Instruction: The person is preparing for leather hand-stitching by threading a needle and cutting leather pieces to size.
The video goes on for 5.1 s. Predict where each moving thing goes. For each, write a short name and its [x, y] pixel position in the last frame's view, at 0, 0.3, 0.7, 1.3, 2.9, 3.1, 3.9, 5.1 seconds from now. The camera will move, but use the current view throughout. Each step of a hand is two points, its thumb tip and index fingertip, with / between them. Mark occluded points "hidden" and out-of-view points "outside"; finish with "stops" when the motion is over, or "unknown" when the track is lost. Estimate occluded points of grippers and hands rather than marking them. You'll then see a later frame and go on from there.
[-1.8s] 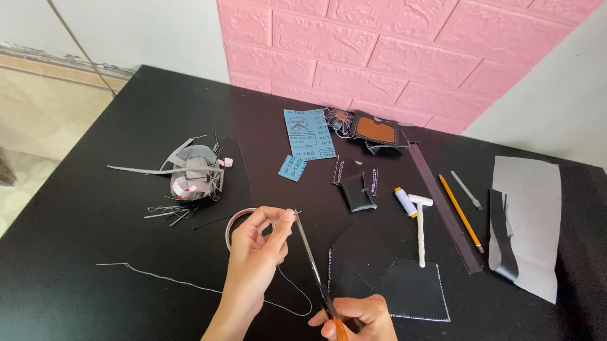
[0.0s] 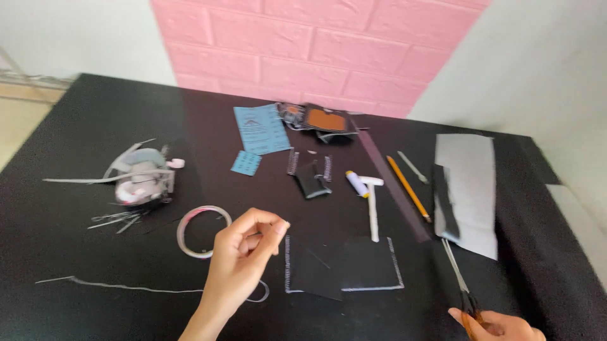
needle with white thread: [171, 291] [202, 303] [236, 299] [399, 303] hidden hidden [371, 314] [378, 273]
shorter black leather square: [321, 244] [321, 244] [321, 244] [321, 244] [321, 244] [321, 244] [322, 239] [342, 243]
taller black leather square: [313, 278] [313, 278] [313, 278] [313, 278] [313, 278] [313, 278] [316, 273] [319, 216]
left hand: [283, 227]/[285, 237] [361, 280]/[358, 290] [399, 329]/outside [289, 315]/[279, 322] unknown

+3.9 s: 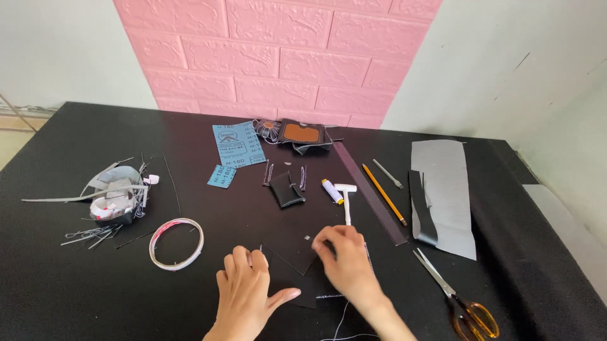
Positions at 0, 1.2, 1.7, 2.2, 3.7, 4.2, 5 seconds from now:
needle with white thread: [341, 320] [339, 274] [339, 278] [335, 283] [335, 297] stops
shorter black leather square: [294, 248] [307, 245] [299, 243] [296, 265] [294, 254] [295, 255] [291, 252]
taller black leather square: [289, 283] [284, 220] [265, 215] [262, 255] [292, 224] stops
left hand: [299, 289]/[258, 273] [264, 232]/[289, 228] [264, 237]/[258, 249] [278, 239]/[282, 249] [280, 244]/[297, 251] [279, 245]/[277, 265] [275, 241]/[295, 239]
right hand: [318, 245]/[316, 248] [335, 241]/[328, 239] [328, 241]/[323, 236] [327, 242]/[318, 240] [320, 244]/[317, 235] [321, 240]/[318, 231] [327, 240]/[320, 233]

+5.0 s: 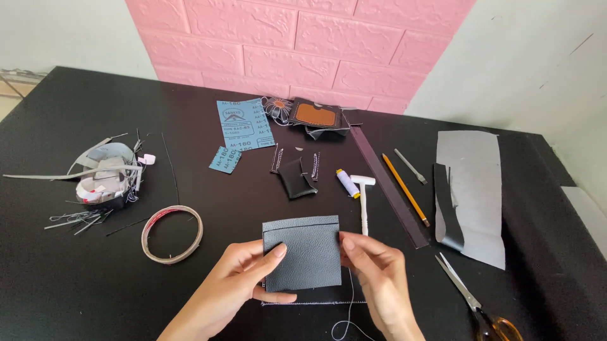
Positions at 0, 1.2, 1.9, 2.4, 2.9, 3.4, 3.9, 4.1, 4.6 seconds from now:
shorter black leather square: [303, 258] [300, 255] [301, 255] [301, 256] [301, 255] [304, 259] [302, 271] [305, 267] [304, 261]
taller black leather square: [301, 223] [299, 220] [300, 221] [300, 221] [298, 220] [299, 223] [292, 237] [295, 232] [297, 226]
left hand: [285, 248]/[308, 244] [284, 246]/[307, 239] [284, 245]/[308, 241] [284, 246]/[309, 241] [283, 246]/[307, 242] [285, 251]/[306, 252] [301, 280]/[308, 264] [301, 286]/[307, 269] [300, 277]/[309, 266]
right hand: [344, 246]/[335, 236] [332, 250]/[327, 244] [333, 251]/[330, 243] [333, 252]/[330, 242] [332, 251]/[328, 241] [333, 252]/[330, 246] [332, 259]/[327, 254] [334, 257]/[329, 250] [334, 250]/[329, 248]

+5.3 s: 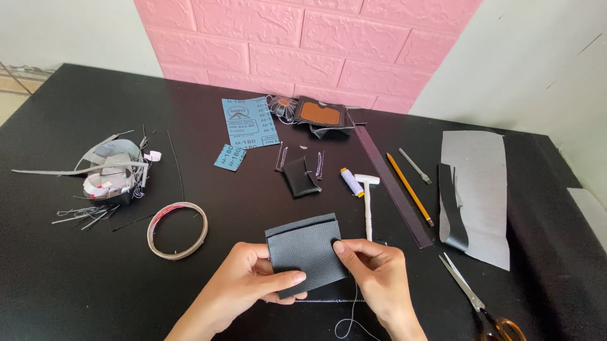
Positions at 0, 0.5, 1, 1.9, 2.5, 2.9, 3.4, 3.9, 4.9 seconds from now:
shorter black leather square: [307, 259] [304, 265] [308, 304] [299, 289] [294, 293] stops
taller black leather square: [301, 223] [294, 237] [297, 268] [276, 251] [269, 252] [266, 256] stops
left hand: [304, 276]/[311, 266] [304, 285]/[290, 284] [296, 275]/[316, 287] [303, 262]/[269, 283] [311, 267]/[312, 273] [304, 261]/[312, 269] [306, 262]/[313, 272] [306, 264]/[305, 282] [305, 265]/[309, 277]
right hand: [337, 248]/[332, 246] [334, 254]/[328, 254] [330, 279]/[325, 278] [334, 261]/[329, 260] [329, 269]/[325, 263] [331, 260]/[322, 248] [329, 265]/[325, 259] [328, 265]/[323, 265] [328, 266]/[322, 270]

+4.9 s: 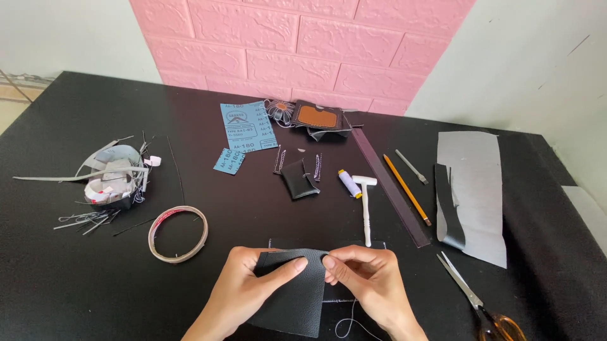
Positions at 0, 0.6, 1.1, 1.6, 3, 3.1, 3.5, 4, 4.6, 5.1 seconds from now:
needle with white thread: [352, 317] [352, 317] [352, 317] [352, 316] [352, 315] [352, 315] [352, 315] [353, 313] [355, 303] [376, 294]
shorter black leather square: [289, 293] [289, 293] [287, 301] [303, 264] [303, 250] [303, 250] [302, 250] [299, 251] [304, 254] [306, 259]
taller black leather square: [264, 256] [265, 256] [269, 259] [287, 238] [301, 216] [301, 216] [301, 216] [299, 218] [304, 221] [307, 226]
left hand: [304, 262]/[308, 274] [306, 261]/[310, 273] [306, 273]/[308, 283] [299, 273]/[298, 274] [278, 243]/[281, 233] [278, 243]/[282, 234] [279, 243]/[285, 235] [278, 243]/[279, 235] [283, 244]/[284, 236] [286, 247]/[291, 243]
right hand: [326, 262]/[321, 267] [324, 263]/[320, 262] [318, 270]/[312, 267] [336, 249]/[332, 245] [336, 246]/[331, 241] [336, 246]/[331, 243] [336, 246]/[331, 243] [332, 246]/[328, 247] [368, 230]/[358, 222] [417, 217]/[415, 208]

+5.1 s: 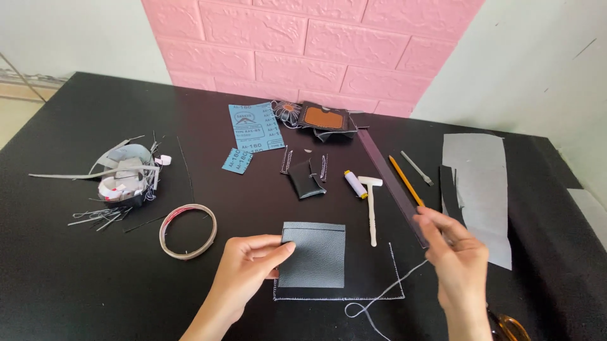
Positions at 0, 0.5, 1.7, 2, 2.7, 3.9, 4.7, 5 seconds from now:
needle with white thread: [381, 295] [406, 286] [406, 288] [408, 289] [485, 337] [465, 293] stops
taller black leather square: [314, 226] [314, 236] [302, 245] stops
notched black leather piece with grey backing: [174, 176] [174, 176] [166, 151] [170, 151] [188, 174] hidden [294, 264] [295, 264]
left hand: [294, 247]/[298, 242] [295, 253]/[296, 257] [181, 185]/[179, 190] [174, 188]/[178, 182] [161, 175]/[160, 147] [229, 318]/[243, 290] [263, 276]/[268, 265] [263, 275]/[267, 267]
right hand: [423, 219]/[421, 210] [468, 214]/[470, 210] [430, 219]/[427, 212] [475, 221]/[467, 211] [449, 267]/[446, 260] unknown

